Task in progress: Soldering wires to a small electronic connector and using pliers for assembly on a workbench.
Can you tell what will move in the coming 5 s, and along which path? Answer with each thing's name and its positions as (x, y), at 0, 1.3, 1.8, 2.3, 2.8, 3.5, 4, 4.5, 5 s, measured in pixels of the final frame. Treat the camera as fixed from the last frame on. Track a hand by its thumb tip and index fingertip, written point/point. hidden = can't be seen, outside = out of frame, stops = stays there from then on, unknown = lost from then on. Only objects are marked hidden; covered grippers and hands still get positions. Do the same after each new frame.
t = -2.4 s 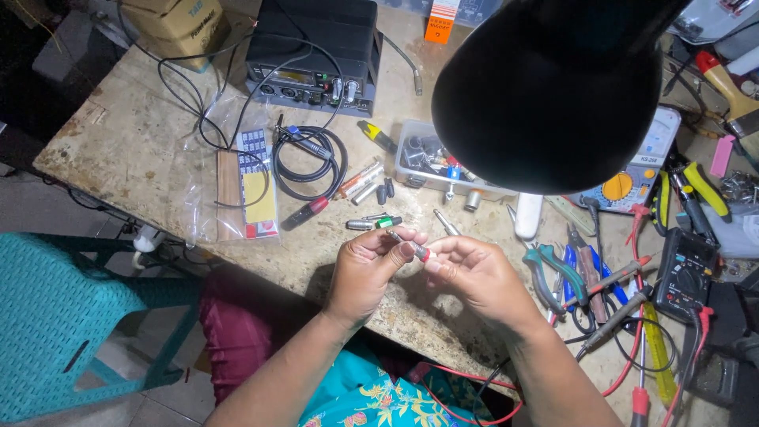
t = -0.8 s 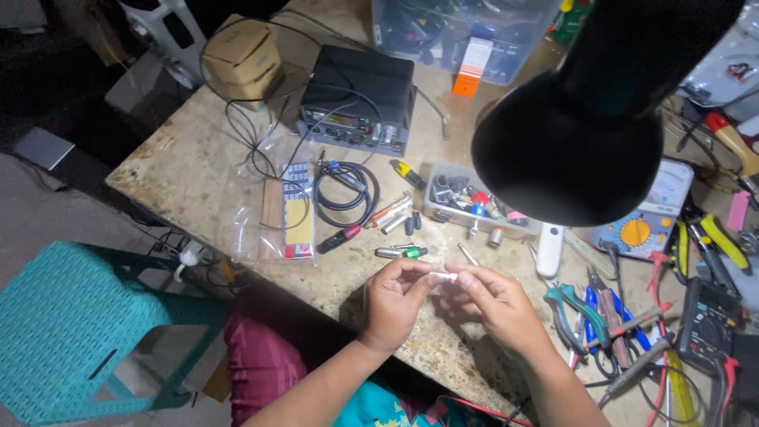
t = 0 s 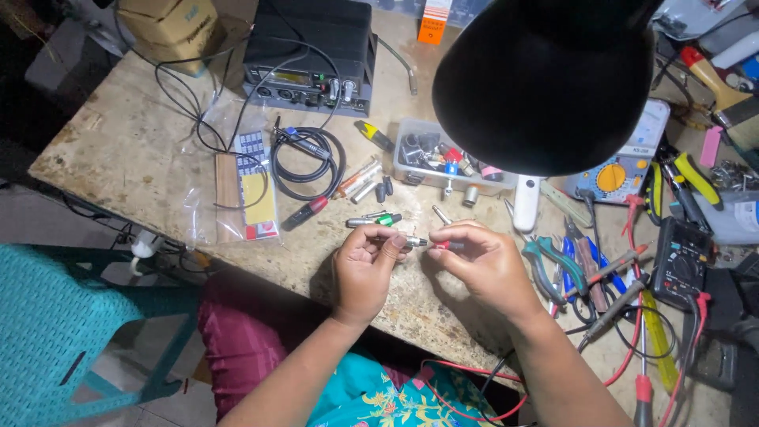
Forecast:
silver audio jack plug core: hidden (402, 238) hidden hidden hidden (420, 250) (422, 257) (422, 256) (428, 252)
silver connector barrel sleeve: (413, 241) (427, 244) (420, 241) (412, 241) (412, 237) (377, 257) stops
left hand: (400, 236)/(396, 234) (401, 238)/(402, 228) (397, 236)/(403, 225) (401, 242)/(401, 223) (400, 238)/(402, 218) (410, 244)/(412, 244) (409, 245)/(413, 249) (411, 245)/(413, 248) (414, 248)/(414, 241)
right hand: (428, 256)/(427, 236) (428, 254)/(429, 238) (428, 258)/(430, 237) (426, 256)/(427, 240) (419, 255)/(424, 235) (424, 261)/(428, 251) (423, 262)/(427, 257) (421, 261)/(427, 255) (428, 257)/(432, 247)

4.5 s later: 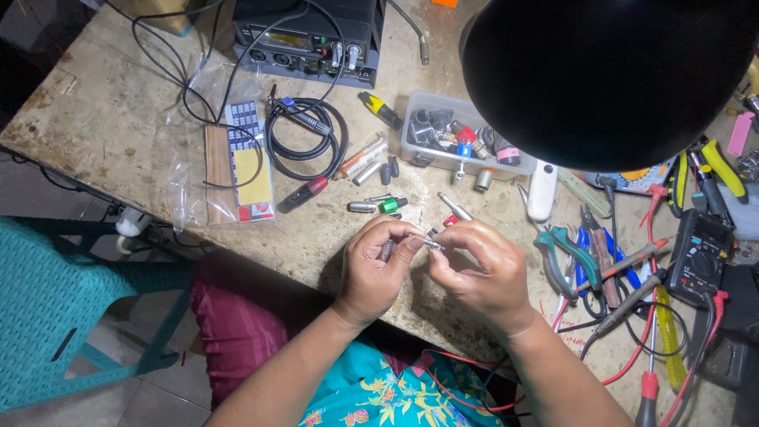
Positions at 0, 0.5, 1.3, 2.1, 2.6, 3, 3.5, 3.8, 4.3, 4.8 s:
silver audio jack plug core: (432, 244) (438, 240) (437, 246) (444, 239) (454, 270) (443, 268) (454, 270) (435, 278) (431, 276) (432, 272)
silver connector barrel sleeve: (387, 250) (384, 248) (380, 250) (386, 248) (393, 240) (398, 235) (405, 228) stops
rusty flat blade: (604, 262) (604, 262) (604, 262) (604, 262) (604, 262) (604, 262) (604, 262) (604, 262) (612, 244) (486, 290)
left hand: (420, 232)/(421, 236) (422, 236)/(423, 228) (416, 238)/(414, 237) (418, 236)/(415, 229) (418, 236)/(431, 212) (425, 231)/(436, 210) (441, 273)/(440, 263) (425, 287)/(428, 278) stops
right hand: (430, 250)/(437, 243) (437, 245)/(442, 235) (434, 251)/(439, 247) (446, 246)/(451, 238) (466, 270)/(458, 261) (450, 270)/(450, 261) (472, 274)/(472, 243) (679, 235)/(681, 225) (610, 259)/(618, 264) (490, 295)/(517, 284)

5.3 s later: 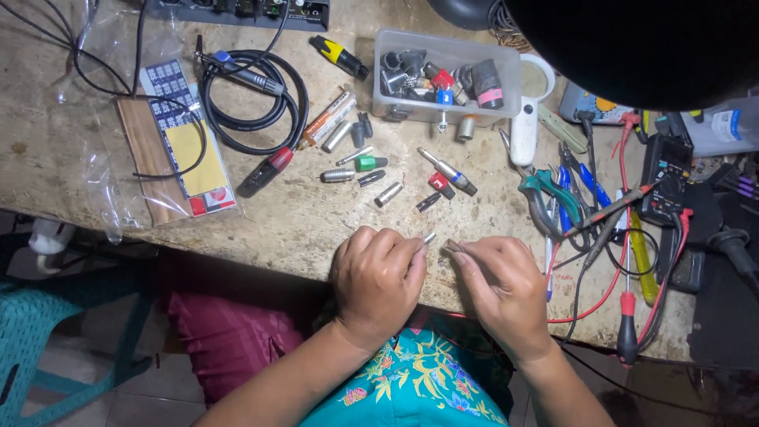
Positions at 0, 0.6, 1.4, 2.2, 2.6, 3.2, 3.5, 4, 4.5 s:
rusty flat blade: (457, 248) (432, 232) stops
right hand: (454, 253)/(455, 243) (434, 237)/(434, 231) (429, 239)/(426, 233) (430, 238)/(429, 231) (434, 234)/(434, 228) (431, 238)/(430, 232) stops

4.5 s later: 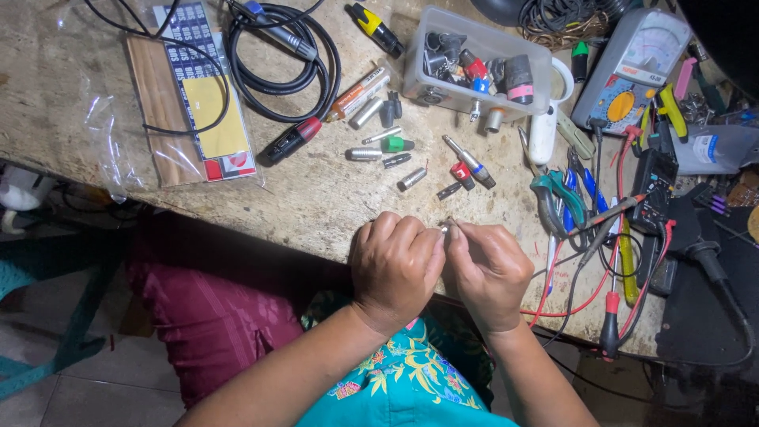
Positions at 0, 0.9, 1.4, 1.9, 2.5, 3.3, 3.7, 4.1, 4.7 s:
silver audio jack plug core: (442, 229) (442, 229) (441, 230) (444, 227) (440, 229) (443, 230) (441, 229) (441, 229) (460, 232)
rusty flat blade: (449, 223) (449, 221) (447, 227) (450, 219) (445, 227) (448, 229) (446, 227) (446, 228) (491, 208)
left hand: (437, 237)/(433, 241) (436, 238)/(433, 241) (438, 238)/(433, 242) (437, 238)/(433, 244) (437, 239)/(433, 245) (438, 239)/(435, 244) (436, 239)/(436, 241) (437, 239)/(436, 243) (450, 240)/(449, 237)
right hand: (454, 229)/(454, 225) (452, 229)/(453, 225) (450, 230)/(451, 226) (452, 228)/(453, 225) (445, 233)/(447, 229) (453, 228)/(451, 225) (452, 229)/(452, 225) (452, 230)/(452, 227) (499, 211)/(506, 200)

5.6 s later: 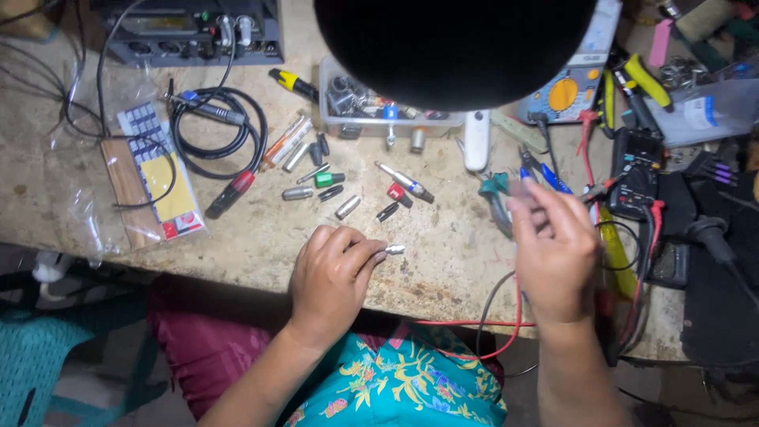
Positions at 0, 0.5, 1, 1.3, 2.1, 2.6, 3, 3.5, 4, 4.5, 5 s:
silver audio jack plug core: (394, 249) (390, 251) (384, 250) (376, 244) (387, 245) stops
rusty flat blade: (524, 196) (529, 188) (446, 201) stops
teal-handled needle-nose pliers: (496, 187) (496, 187) (506, 187) (482, 285) (444, 248) stops
white pen with blue tip: (514, 261) (514, 261) (514, 261) (514, 261) (514, 261) (514, 261) (514, 261) (518, 251) (518, 250) (538, 208) (608, 228)
left hand: (384, 253)/(381, 249) (381, 251)/(379, 248) (371, 247)/(370, 244) (358, 241)/(361, 240) (374, 247)/(369, 244) (376, 250)/(372, 246) (373, 245)/(374, 233) (300, 239)/(287, 214) (254, 218)/(250, 201) (223, 170)/(231, 148) (296, 131)/(283, 130)
right hand: (512, 200)/(525, 182) (518, 196)/(525, 176) (502, 203)/(520, 205) (479, 315)/(490, 309) (439, 276)/(449, 258) (447, 279)/(453, 263) (536, 231)/(542, 224) (516, 217)/(523, 232) (508, 245)/(517, 259) (548, 194)/(551, 198) (618, 228)/(623, 204)

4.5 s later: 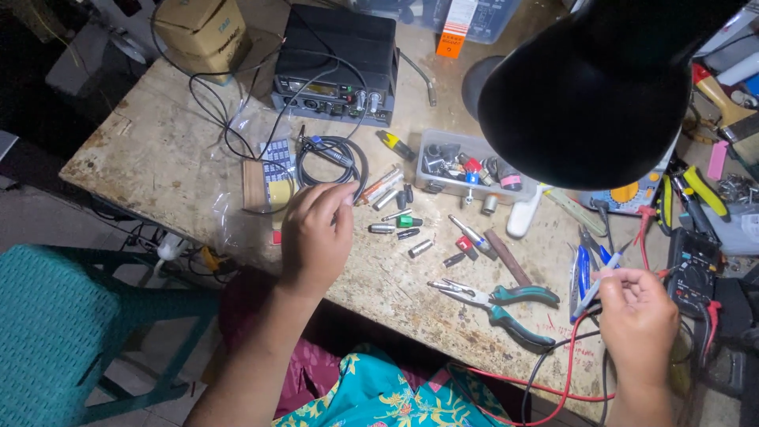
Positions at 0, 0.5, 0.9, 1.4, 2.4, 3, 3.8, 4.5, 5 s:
white pen with blue tip: (596, 285) (666, 311) (686, 312) (654, 185) (538, 208) hidden hidden (516, 195) (493, 176)
orange-labelled flux syringe: (381, 185) (389, 175) (395, 163) (452, 166) hidden hidden hidden (433, 163) (435, 160)
left hand: (344, 198)/(355, 183) (391, 179)/(379, 176) (390, 178)/(393, 155) (445, 148)/(459, 147) (440, 152)/(437, 155) (429, 146)/(426, 165) (423, 149)/(420, 172) (428, 143)/(425, 151) (441, 157)/(427, 155)
right hand: (608, 274)/(609, 278) (677, 317)/(683, 296) (662, 311)/(667, 296) (573, 215)/(574, 206) (483, 217)/(496, 227) (485, 197)/(498, 222) (494, 197)/(509, 231) (503, 214)/(509, 223) (457, 195)/(467, 174)

